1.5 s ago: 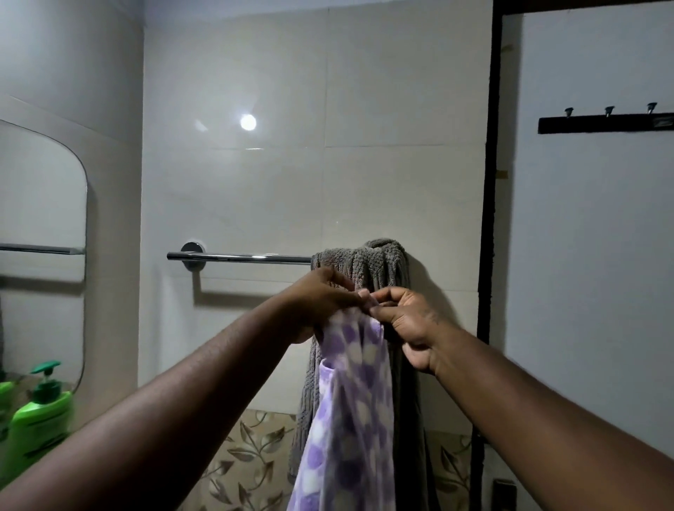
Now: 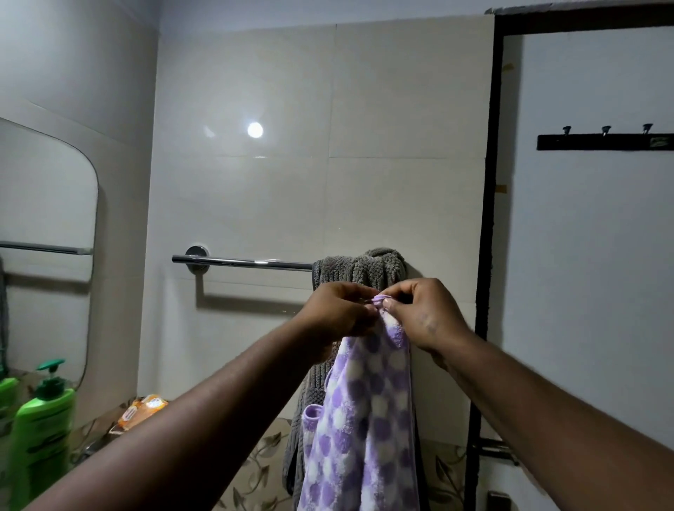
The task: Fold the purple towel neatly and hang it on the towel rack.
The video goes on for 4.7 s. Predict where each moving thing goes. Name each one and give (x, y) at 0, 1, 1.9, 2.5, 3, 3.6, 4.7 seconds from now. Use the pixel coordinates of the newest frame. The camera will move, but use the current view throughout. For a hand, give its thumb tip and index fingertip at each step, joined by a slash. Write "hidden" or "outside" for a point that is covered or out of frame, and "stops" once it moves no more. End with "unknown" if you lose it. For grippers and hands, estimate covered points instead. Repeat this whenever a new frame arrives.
purple polka-dot towel: (365, 416) (386, 393) (371, 395) (371, 397) (365, 401) (369, 414) (374, 408)
left hand: (378, 307)/(382, 300) (385, 282)/(380, 308) (382, 281)/(379, 312) (370, 320)/(378, 336) (362, 318)/(337, 323) (385, 338)/(382, 355) (365, 330)/(349, 338)
right hand: (377, 302)/(375, 304) (391, 262)/(380, 271) (384, 264)/(375, 277) (414, 269)/(417, 268) (370, 264)/(408, 273) (366, 274)/(382, 279) (357, 304)/(359, 300)

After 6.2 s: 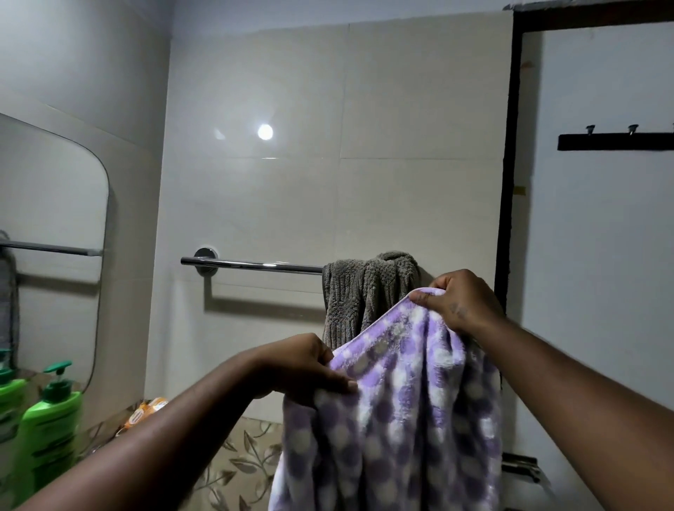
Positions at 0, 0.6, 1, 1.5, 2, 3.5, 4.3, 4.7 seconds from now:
purple polka-dot towel: (398, 416) (394, 416) (391, 416) (383, 419) (350, 416) (379, 438) (389, 446) (394, 434)
left hand: (362, 389)/(336, 390) (332, 385)/(324, 375) (313, 384)/(319, 359) (259, 403)/(255, 391) (258, 296)/(231, 307) (371, 333)/(371, 315) (375, 340)/(401, 339) (397, 333)/(409, 334)
right hand: (407, 293)/(430, 303) (424, 296)/(452, 311) (431, 294)/(455, 309) (440, 294)/(465, 312) (436, 306)/(460, 317) (378, 321)/(372, 317) (387, 345)/(386, 322) (403, 321)/(408, 309)

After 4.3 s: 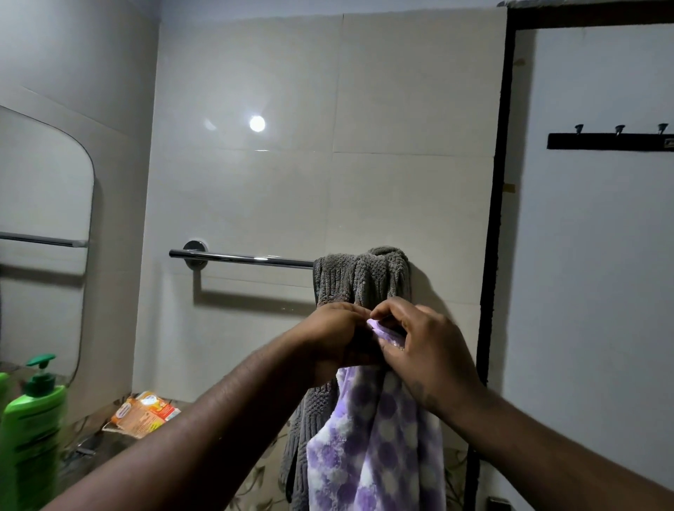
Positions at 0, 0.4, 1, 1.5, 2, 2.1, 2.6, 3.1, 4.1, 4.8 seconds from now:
purple polka-dot towel: (376, 437) (381, 426) (385, 384) (399, 381) (411, 372) (415, 374) (405, 378) (355, 372) (350, 383) (358, 364)
left hand: (365, 334)/(390, 333) (386, 327)/(398, 328) (391, 283)/(375, 282) (352, 339)/(372, 318) (315, 340)/(324, 351) (307, 343)/(315, 354) (321, 359)/(312, 339) (295, 257)/(260, 270) (330, 261)/(323, 273) (387, 277)/(377, 197)
right hand: (376, 339)/(375, 316) (392, 315)/(397, 303) (424, 241)/(426, 224) (459, 242)/(454, 224) (477, 245)/(475, 227) (481, 244)/(479, 227) (474, 251)/(469, 236) (466, 261)/(464, 252) (404, 274)/(386, 270) (382, 263)/(377, 232)

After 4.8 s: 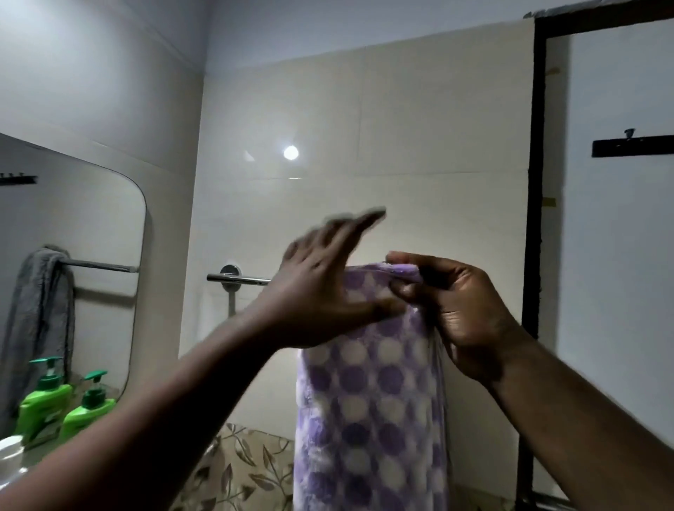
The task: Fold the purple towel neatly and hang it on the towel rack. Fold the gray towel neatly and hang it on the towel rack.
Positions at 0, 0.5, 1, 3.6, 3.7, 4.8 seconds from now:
purple polka-dot towel: (371, 395) (313, 379) (258, 330) (244, 354) (246, 359) (262, 349)
gray textured towel: (314, 301) (314, 301) (314, 301) (314, 301) (314, 301) (362, 325)
left hand: (399, 304)/(388, 222) (365, 267)/(341, 253) (268, 224)/(273, 216) (276, 291)/(275, 275) (275, 310)/(279, 270) (360, 289)/(336, 280)
right hand: (396, 288)/(390, 257) (335, 332)/(387, 287) (304, 236)/(311, 224) unknown

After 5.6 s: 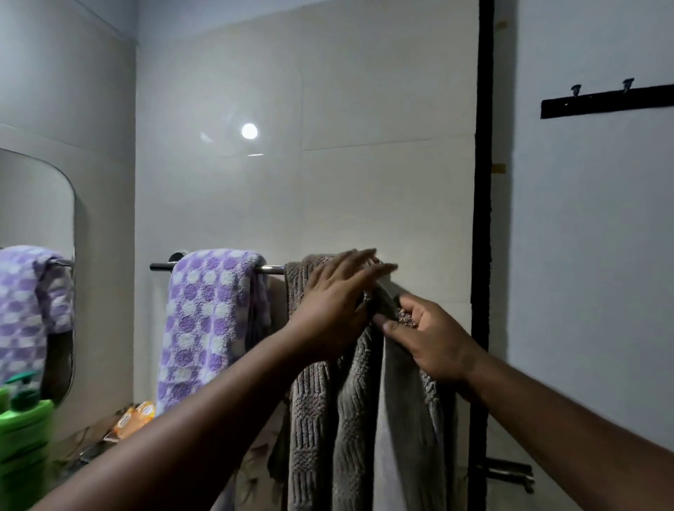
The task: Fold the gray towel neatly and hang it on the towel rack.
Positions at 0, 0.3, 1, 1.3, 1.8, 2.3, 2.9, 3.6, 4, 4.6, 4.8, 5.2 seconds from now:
gray textured towel: (363, 395) (378, 405) (387, 414) (407, 414) (505, 461) (456, 450) (422, 473) (376, 447) (339, 432) (331, 443) (364, 445) (294, 414)
left hand: (370, 308)/(391, 266) (397, 318)/(407, 304) (368, 361)/(370, 338) (387, 461)/(387, 451) outside (316, 381)/(308, 397) (293, 317)/(289, 339) (323, 290)/(328, 300) (331, 246)/(307, 280) (358, 280)/(331, 294) (401, 289)/(372, 299) (361, 252)/(351, 255)
right hand: (374, 314)/(367, 306) (405, 340)/(397, 331) (455, 334)/(461, 323) (454, 335)/(458, 336) (524, 264)/(536, 272) (568, 216)/(602, 220) (507, 273)/(526, 278) (382, 332)/(380, 342) (370, 326)/(366, 343) (378, 340)/(383, 336) (393, 312)/(378, 296) (366, 368)/(366, 366)

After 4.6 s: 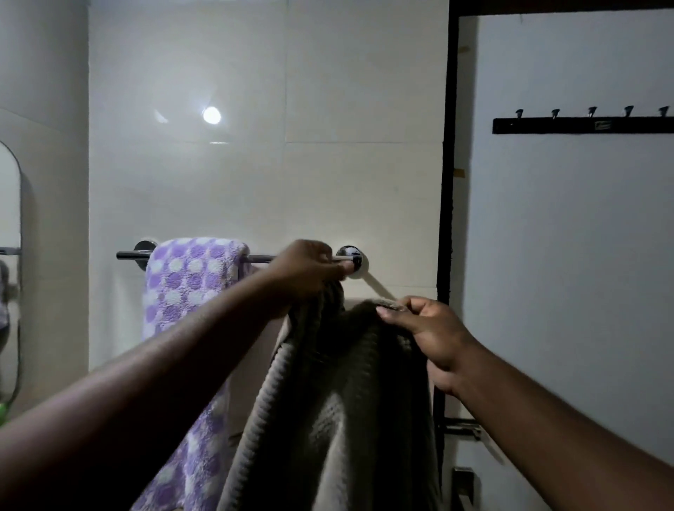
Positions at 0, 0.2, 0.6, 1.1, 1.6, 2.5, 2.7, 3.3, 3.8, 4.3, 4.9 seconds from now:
gray textured towel: (342, 406) (371, 404) (315, 382) (321, 390) (344, 394) (357, 467) (356, 488) (338, 464) (344, 476) (331, 450) (338, 437)
left hand: (357, 266)/(332, 278) (398, 272)/(370, 282) (365, 240)/(355, 244) (349, 280)/(333, 283) (347, 282)/(340, 275) (332, 365)/(331, 353) (380, 394)/(376, 374) (344, 339)/(343, 347) (359, 367)/(356, 329) (315, 304)/(311, 316) (311, 314)/(303, 316)
right hand: (376, 317)/(380, 314) (385, 293)/(375, 279) (370, 340)/(365, 340) (364, 306)/(354, 295) (369, 337)/(360, 320) (397, 389)/(402, 376) (363, 372)/(370, 365) (360, 388)/(354, 377) (347, 353)/(352, 355) (367, 373)/(360, 378) (380, 351)/(384, 358)

